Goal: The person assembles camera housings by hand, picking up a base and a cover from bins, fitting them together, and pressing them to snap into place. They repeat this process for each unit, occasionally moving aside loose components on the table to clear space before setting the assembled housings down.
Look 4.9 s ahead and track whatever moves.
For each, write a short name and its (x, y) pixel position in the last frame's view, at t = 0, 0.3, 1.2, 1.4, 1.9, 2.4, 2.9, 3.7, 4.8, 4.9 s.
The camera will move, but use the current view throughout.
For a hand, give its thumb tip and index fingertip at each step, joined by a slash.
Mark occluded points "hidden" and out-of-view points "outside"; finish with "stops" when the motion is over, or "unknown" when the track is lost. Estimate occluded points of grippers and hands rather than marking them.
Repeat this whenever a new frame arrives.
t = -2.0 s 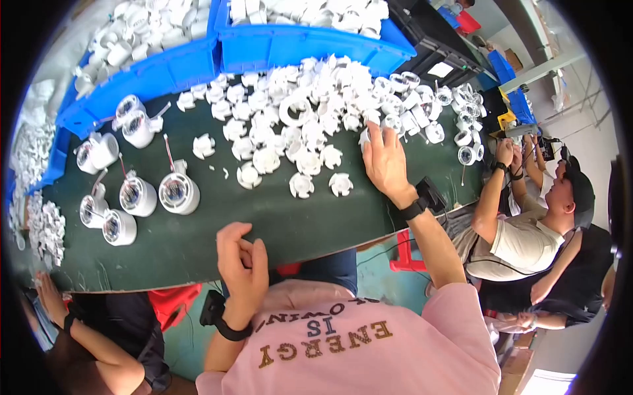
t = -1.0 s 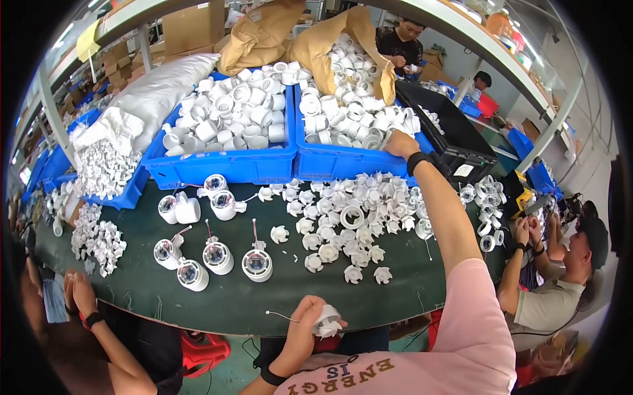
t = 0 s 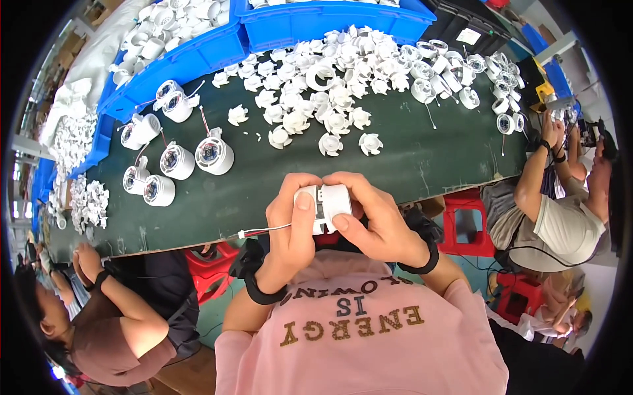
white wired ring module: (308, 209) (304, 214) (347, 202) (335, 170) (396, 161) (396, 154) (388, 154) (344, 226) (195, 194) (195, 194)
white plastic sleeve: (336, 206) (346, 208) (357, 194) (347, 166) (396, 149) (392, 168) (365, 148) hidden hidden hidden
white outer housing with bracket: hidden hidden hidden hidden hidden hidden (297, 181) (325, 226) (203, 196) (203, 196)
left hand: (303, 194)/(318, 187) (303, 203)/(316, 187) (350, 194)/(343, 177) (341, 170)/(323, 146) (210, 36)/(204, 30) (213, 46)/(207, 45) (313, 177)/(317, 145) (312, 201)/(331, 197) (185, 195)/(165, 191) (185, 197)/(162, 194)
right hand: (336, 216)/(330, 179) (345, 221)/(342, 182) (361, 209)/(354, 166) (347, 204)/(359, 154) (381, 166)/(407, 135) (381, 174)/(405, 142) (388, 173)/(386, 126) (344, 256)/(352, 199) (401, 129)/(404, 114) (395, 137)/(397, 122)

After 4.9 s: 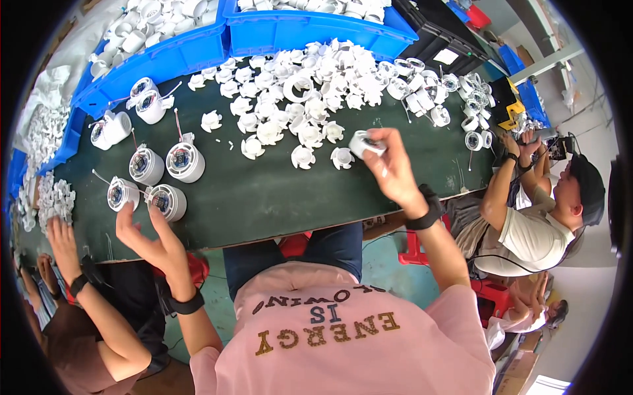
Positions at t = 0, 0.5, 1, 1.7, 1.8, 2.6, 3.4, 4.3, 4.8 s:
white wired ring module: (367, 145) (355, 149) (348, 152) (276, 206) (275, 205) (277, 213) (274, 224) (358, 173) (368, 170)
white claw insert: (342, 158) (342, 158) (343, 155) (281, 226) (279, 226) (288, 216) hidden hidden hidden
white plastic sleeve: (298, 88) (298, 88) (298, 88) (303, 87) (305, 84) (308, 215) (298, 221) (349, 187) (363, 172)
left hand: (154, 206)/(130, 201) (237, 213)/(236, 209) (240, 213)/(241, 208) (267, 203)/(275, 185) (260, 202)/(274, 188) (284, 202)/(287, 190) (272, 214)/(281, 197) (331, 209)/(341, 144) outside
right hand: (367, 152)/(370, 138) (360, 157)/(357, 131) (352, 160)/(352, 132) (325, 96)/(316, 88) (324, 96)/(315, 89) (311, 221)/(307, 190) (293, 235)/(294, 199) (357, 196)/(355, 160) (362, 183)/(365, 162)

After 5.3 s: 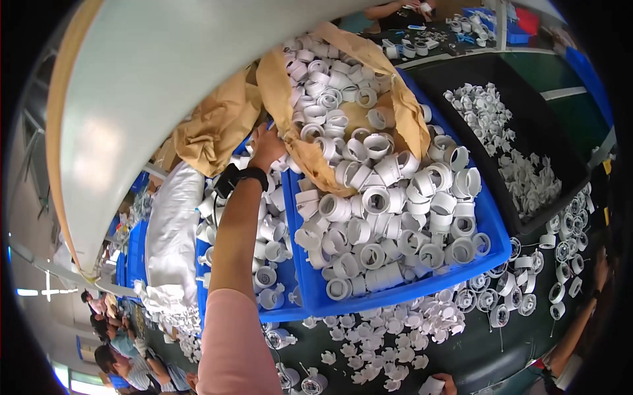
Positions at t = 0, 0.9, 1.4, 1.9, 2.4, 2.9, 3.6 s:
white wired ring module: (435, 384) (433, 382) (432, 384) (432, 389) hidden hidden (422, 388)
left hand: (289, 142)/(281, 124) (254, 222)/(256, 209) (283, 185)/(281, 168) (271, 74)/(269, 72) (242, 74)/(245, 77) (244, 70)/(250, 66) (377, 132)/(369, 128)
right hand: (429, 389)/(435, 374) (424, 394)/(432, 375) outside/(432, 376) outside/(432, 375) (427, 362)/(430, 347) (426, 381)/(432, 366) outside/(428, 379)

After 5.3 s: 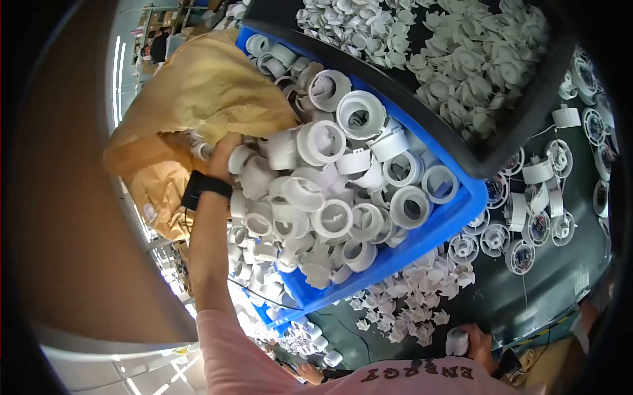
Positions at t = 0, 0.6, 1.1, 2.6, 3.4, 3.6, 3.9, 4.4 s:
white wired ring module: (458, 341) (457, 333) (459, 330) (480, 326) (427, 380) (419, 365) (424, 357) (354, 343)
white plastic sleeve: (455, 348) (454, 341) (456, 338) (468, 323) (432, 382) (414, 362) (419, 353) (354, 343)
left hand: (237, 140)/(241, 128) (256, 130)/(267, 124) (323, 155)/(307, 117) (412, 332)/(395, 332) (428, 383)/(422, 362) (406, 383)/(391, 371) outside (393, 376)/(388, 372)
right hand: (447, 355)/(461, 328) (450, 346)/(461, 321) (451, 344)/(463, 317) (483, 334)/(477, 311) (439, 381)/(422, 374) (417, 373)/(410, 352) (420, 365)/(415, 342) (351, 349)/(346, 334)

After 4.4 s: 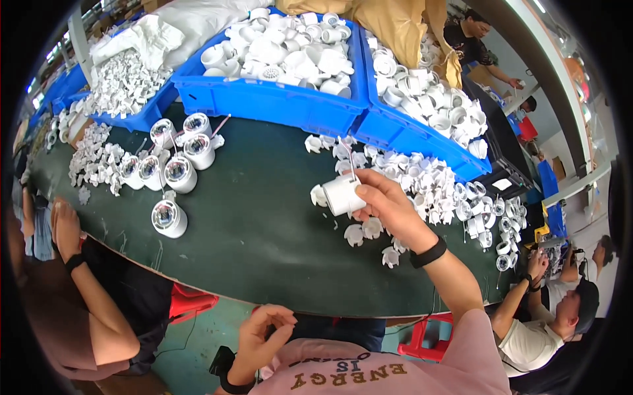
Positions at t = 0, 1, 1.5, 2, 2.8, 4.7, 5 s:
white wired ring module: (352, 192) (564, 164) (373, 200) (394, 273) (234, 229) (225, 221) (225, 221)
white plastic sleeve: (336, 197) (555, 172) (350, 196) hidden hidden hidden hidden
white outer housing with bracket: hidden hidden (334, 187) (387, 271) (248, 236) (233, 228) (233, 228)
white wired ring module: hidden hidden hidden hidden (476, 229) (472, 240) (472, 247)
white claw insert: hidden hidden hidden hidden hidden (459, 240) (450, 257)
left hand: (285, 324)/(286, 309) (293, 73)/(282, 73) (340, 163)/(332, 162) (390, 260)/(384, 263) (252, 222)/(248, 219) (452, 255)/(457, 247) (452, 251)/(445, 247)
right hand: (361, 187)/(346, 177) (573, 156)/(563, 150) (376, 227)/(383, 170) (389, 298)/(394, 250) (470, 237)/(477, 225) (479, 242)/(473, 230) (479, 249)/(473, 239)

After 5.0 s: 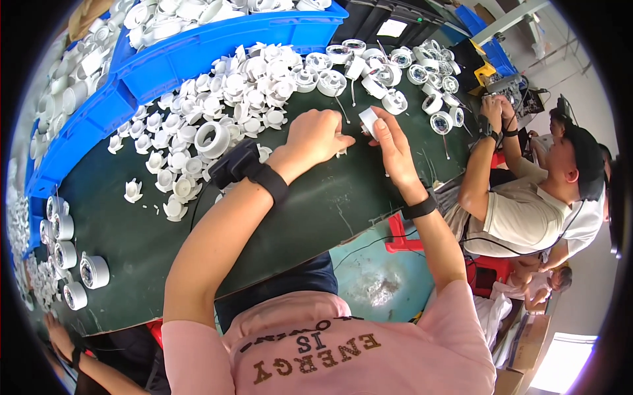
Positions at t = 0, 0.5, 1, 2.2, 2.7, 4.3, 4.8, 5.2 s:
white wired ring module: (371, 121) (349, 138) (343, 143) (195, 238) (208, 243) (258, 223) (217, 262) (228, 279)
white claw insert: (341, 149) (339, 150) (338, 149) (212, 228) hidden hidden hidden hidden
white plastic sleeve: (212, 139) (212, 139) (212, 139) (223, 222) (226, 230) (236, 224) (203, 264) hidden
white outer housing with bracket: hidden hidden hidden hidden hidden (69, 89) (179, 266) (207, 286)
left hand: (345, 139)/(331, 139) (300, 177)/(305, 151) (285, 254)/(285, 223) (175, 217)/(204, 206) (206, 239)/(201, 215) (77, 93)/(67, 90) (190, 277)/(174, 224) (200, 293)/(199, 256)
right hand: (380, 120)/(371, 109) (355, 144)/(355, 120) (344, 154)/(347, 122) (222, 225)/(219, 181) (219, 208)/(226, 217) (253, 255)/(249, 202) (234, 292)/(215, 225) (241, 310)/(222, 243)

